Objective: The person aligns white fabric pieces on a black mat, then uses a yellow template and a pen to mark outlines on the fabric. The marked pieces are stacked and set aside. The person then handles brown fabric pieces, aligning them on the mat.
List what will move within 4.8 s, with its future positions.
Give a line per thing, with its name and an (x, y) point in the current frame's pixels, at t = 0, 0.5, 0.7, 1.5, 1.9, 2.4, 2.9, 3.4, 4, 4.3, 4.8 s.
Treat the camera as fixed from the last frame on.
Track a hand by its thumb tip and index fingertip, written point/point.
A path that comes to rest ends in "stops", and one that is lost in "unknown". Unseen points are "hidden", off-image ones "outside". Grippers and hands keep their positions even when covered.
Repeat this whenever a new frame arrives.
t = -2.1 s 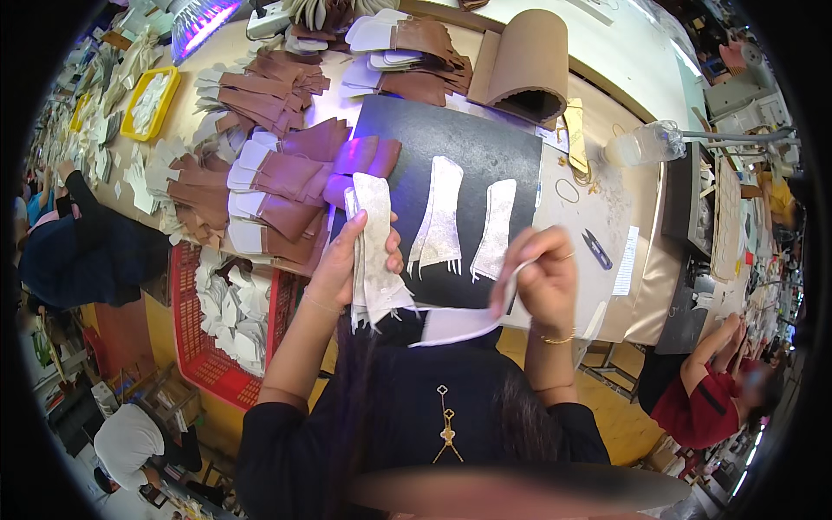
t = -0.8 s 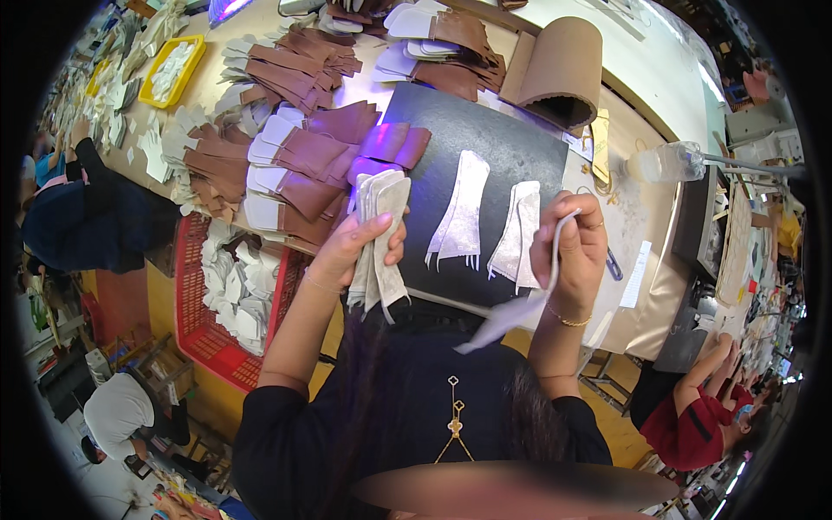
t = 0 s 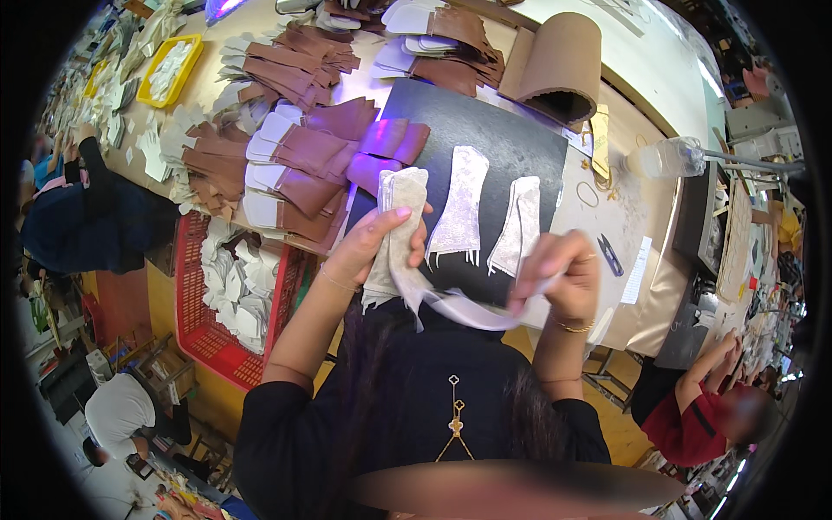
stack of white fabric pieces: (397, 240) (417, 248) (426, 252) (387, 232) (402, 246) (407, 250) (406, 242) (408, 241) (420, 242) (389, 233) (403, 238)
white fabric piece: (474, 312) (520, 232) (514, 237) hidden hidden hidden hidden hidden hidden hidden hidden
white fabric piece: hidden hidden hidden (488, 240) (519, 217) (519, 217) (519, 217) hidden hidden hidden hidden
white fabric piece: hidden hidden hidden hidden hidden hidden (447, 291) (527, 241) (526, 229) hidden hidden
white fabric piece: hidden hidden hidden hidden hidden hidden hidden hidden (441, 269) (512, 280) (469, 190)
left hand: (406, 206)/(429, 209) (409, 195)/(454, 223) (424, 203)/(464, 229) (380, 190)/(419, 201) (407, 222)/(437, 230) (405, 204)/(453, 229) (403, 195)/(438, 213) (396, 182)/(448, 211) (402, 185)/(444, 204) (386, 188)/(424, 201) (405, 194)/(442, 208)
right hand: (547, 284)/(543, 271) (521, 201)/(530, 167) (485, 229)/(486, 197) (488, 188)/(500, 163) (434, 244)/(428, 216) (442, 265)/(448, 243) (456, 308)/(460, 295) (539, 211)/(569, 175) (450, 272)/(452, 262) (524, 216)/(529, 200) (446, 243)/(455, 240)

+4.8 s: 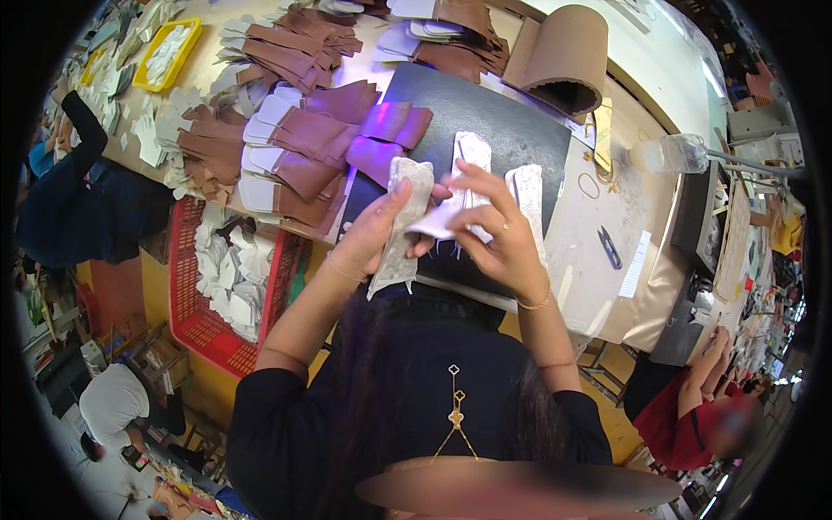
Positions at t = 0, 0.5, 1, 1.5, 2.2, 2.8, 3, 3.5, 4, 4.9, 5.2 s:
stack of white fabric pieces: (403, 224) (412, 222) (417, 231) (398, 222) (416, 225) (409, 223) (400, 220) (425, 226) (480, 198) (479, 202) (469, 178)
small pile of white fabric pieces: (526, 211) (526, 211) (526, 211) (526, 211) (526, 211) (526, 211) (526, 211) (526, 211) (526, 211) (547, 238) (564, 208)
white fabric piece: (435, 224) (558, 266) (532, 221) hidden hidden hidden hidden hidden hidden hidden hidden
white fabric piece: hidden hidden (425, 245) (486, 204) (483, 197) hidden hidden hidden hidden hidden hidden
white fabric piece: hidden hidden hidden hidden (569, 261) (533, 222) hidden hidden hidden hidden hidden
white fabric piece: hidden hidden hidden hidden hidden (445, 330) (525, 269) (479, 178) hidden hidden hidden
white fabric piece: hidden hidden hidden hidden hidden hidden hidden (448, 263) (525, 229) hidden hidden
left hand: (407, 178)/(444, 194) (405, 164)/(454, 202) (403, 174)/(438, 196) (413, 194)/(438, 199) (414, 172)/(456, 210) (399, 164)/(446, 191) (395, 164)/(441, 190) (420, 175)/(454, 201) (487, 166)/(472, 142) (482, 201)/(463, 177) (466, 209)/(457, 174)
right hand: (448, 229)/(457, 226) (561, 211)/(574, 188) (442, 267)/(437, 254) (478, 164)/(486, 133) (575, 212)/(576, 209) (480, 306)/(480, 295) (527, 200)/(527, 185) (484, 266)/(497, 252) (542, 184)/(562, 169) (498, 216)/(524, 202) (521, 192)/(529, 171)

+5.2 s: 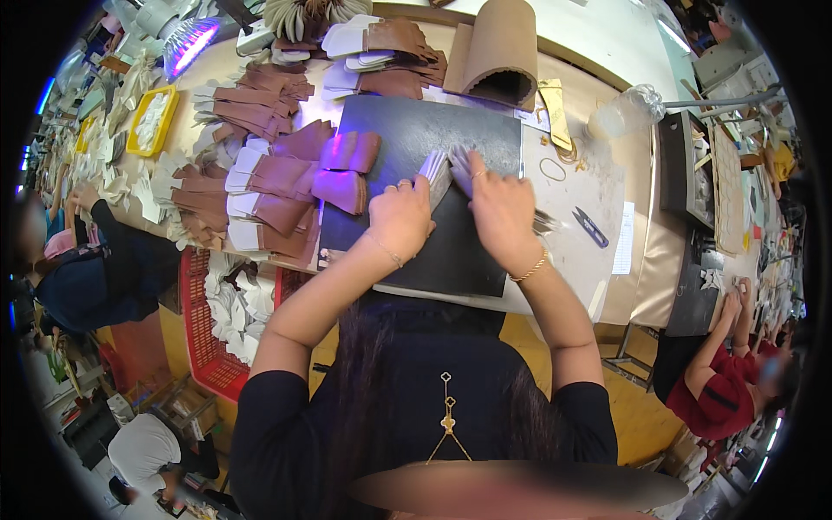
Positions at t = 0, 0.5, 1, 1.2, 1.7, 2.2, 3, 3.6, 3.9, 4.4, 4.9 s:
stack of white fabric pieces: (428, 188) (427, 188) (455, 209) (449, 209) (424, 222) (429, 233) (425, 246) stops
small pile of white fabric pieces: (487, 188) (499, 186) (473, 199) hidden hidden hidden hidden hidden hidden hidden hidden
pen: hidden hidden hidden hidden hidden hidden (521, 177) (521, 177) (519, 181) (570, 172) hidden
left hand: (433, 219)/(417, 187) (419, 211)/(405, 184) (451, 236)/(449, 195) (435, 236)/(438, 197) (391, 254)/(377, 170) (422, 256)/(379, 199) (399, 248)/(360, 185) (441, 268)/(449, 231) (440, 265)/(451, 219) (450, 267)/(455, 218) (458, 268)/(461, 217)
right hand: (481, 191)/(484, 169) (481, 194)/(494, 174) (463, 211)/(481, 175) (476, 213)/(527, 159) (459, 239)/(446, 202) (444, 263)/(441, 187) (464, 261)/(464, 216) (507, 203)/(509, 209) (503, 204)/(511, 213) (561, 150)/(561, 141) (548, 140)/(570, 124)

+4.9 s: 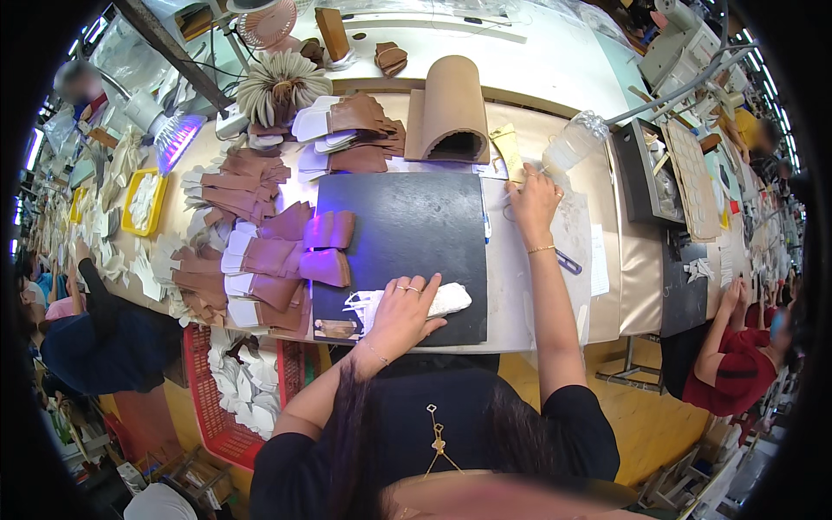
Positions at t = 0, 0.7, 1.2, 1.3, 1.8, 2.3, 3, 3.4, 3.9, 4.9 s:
yellow template: (508, 153) (390, 211) (333, 235) (326, 235) (317, 230) (319, 230) (313, 228) (333, 248) (414, 303) (435, 301)
pen: hidden hidden (366, 234) (352, 230) (340, 232) (346, 223) (329, 214) (400, 240) (467, 285) (498, 319)
left hand: (443, 321)/(438, 274) (374, 219)/(373, 197) (327, 241)/(317, 219) (325, 242)/(316, 222) (329, 244)/(327, 230) (332, 244)/(331, 232) (328, 242)/(323, 226) (317, 254)/(305, 232) (415, 326)/(415, 294) (429, 320)/(429, 304)
right hand: (509, 184)/(527, 165) (459, 236)/(419, 236) (342, 230)/(341, 218) (326, 233)/(327, 222) (313, 235)/(321, 229) (319, 233)/(327, 229) (310, 216)/(317, 215) (377, 239)/(381, 230) (442, 284)/(439, 271) (477, 300)/(467, 294)

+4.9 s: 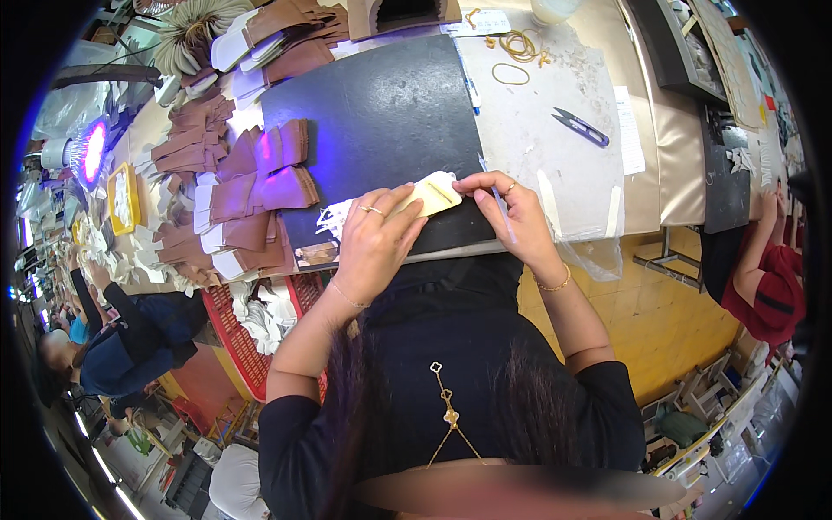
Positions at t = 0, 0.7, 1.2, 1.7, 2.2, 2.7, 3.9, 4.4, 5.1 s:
yellow template: (419, 200) (418, 200) (416, 202) (419, 202) (328, 205) (235, 214) (420, 203) stops
pen: (502, 214) (502, 206) (482, 215) (490, 203) (467, 186) (456, 207) (502, 198) (482, 219) (499, 231)
white fabric piece: (393, 205) (393, 205) (393, 205) (393, 205) (396, 215) (384, 264) (360, 147) stops
left hand: (420, 222)/(415, 204) (430, 219)/(426, 201) (433, 219)/(430, 200) (432, 219)/(430, 200) (341, 221)/(331, 205) (245, 223)/(228, 208) (426, 225)/(423, 206) stops
right hand: (475, 189)/(462, 183) (466, 190)/(460, 183) (449, 203)/(459, 201) (460, 192)/(458, 190) (444, 203)/(440, 175) (431, 229)/(446, 224) (477, 173)/(466, 167) (450, 203)/(444, 197) (458, 215)/(454, 202)

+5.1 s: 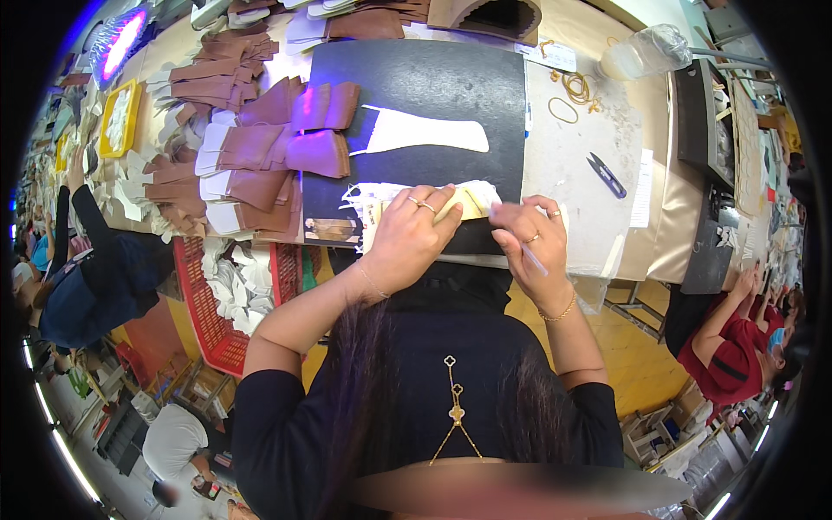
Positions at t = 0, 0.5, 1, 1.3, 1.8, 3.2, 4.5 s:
yellow template: (449, 205) (369, 177) (331, 159) (426, 263) (428, 254) (445, 199) (371, 179)
pen: (525, 251) (496, 193) (513, 176) (477, 153) (512, 115) (537, 207) (476, 231)
white fabric piece: (421, 207) (425, 209) (427, 198) (402, 180) (406, 113) (431, 131) (431, 131)
left hand: (451, 225)/(457, 207) (371, 197)/(369, 175) (342, 186)/(330, 161) (422, 280)/(434, 257) (431, 273)/(446, 255) (444, 215)/(449, 199) (376, 201)/(373, 179)
right hand: (490, 227)/(490, 213) (474, 213)/(477, 199) (478, 173)/(492, 165) (441, 151)/(454, 141) (473, 110)/(487, 102) (513, 189)/(502, 176) (455, 231)/(462, 224)

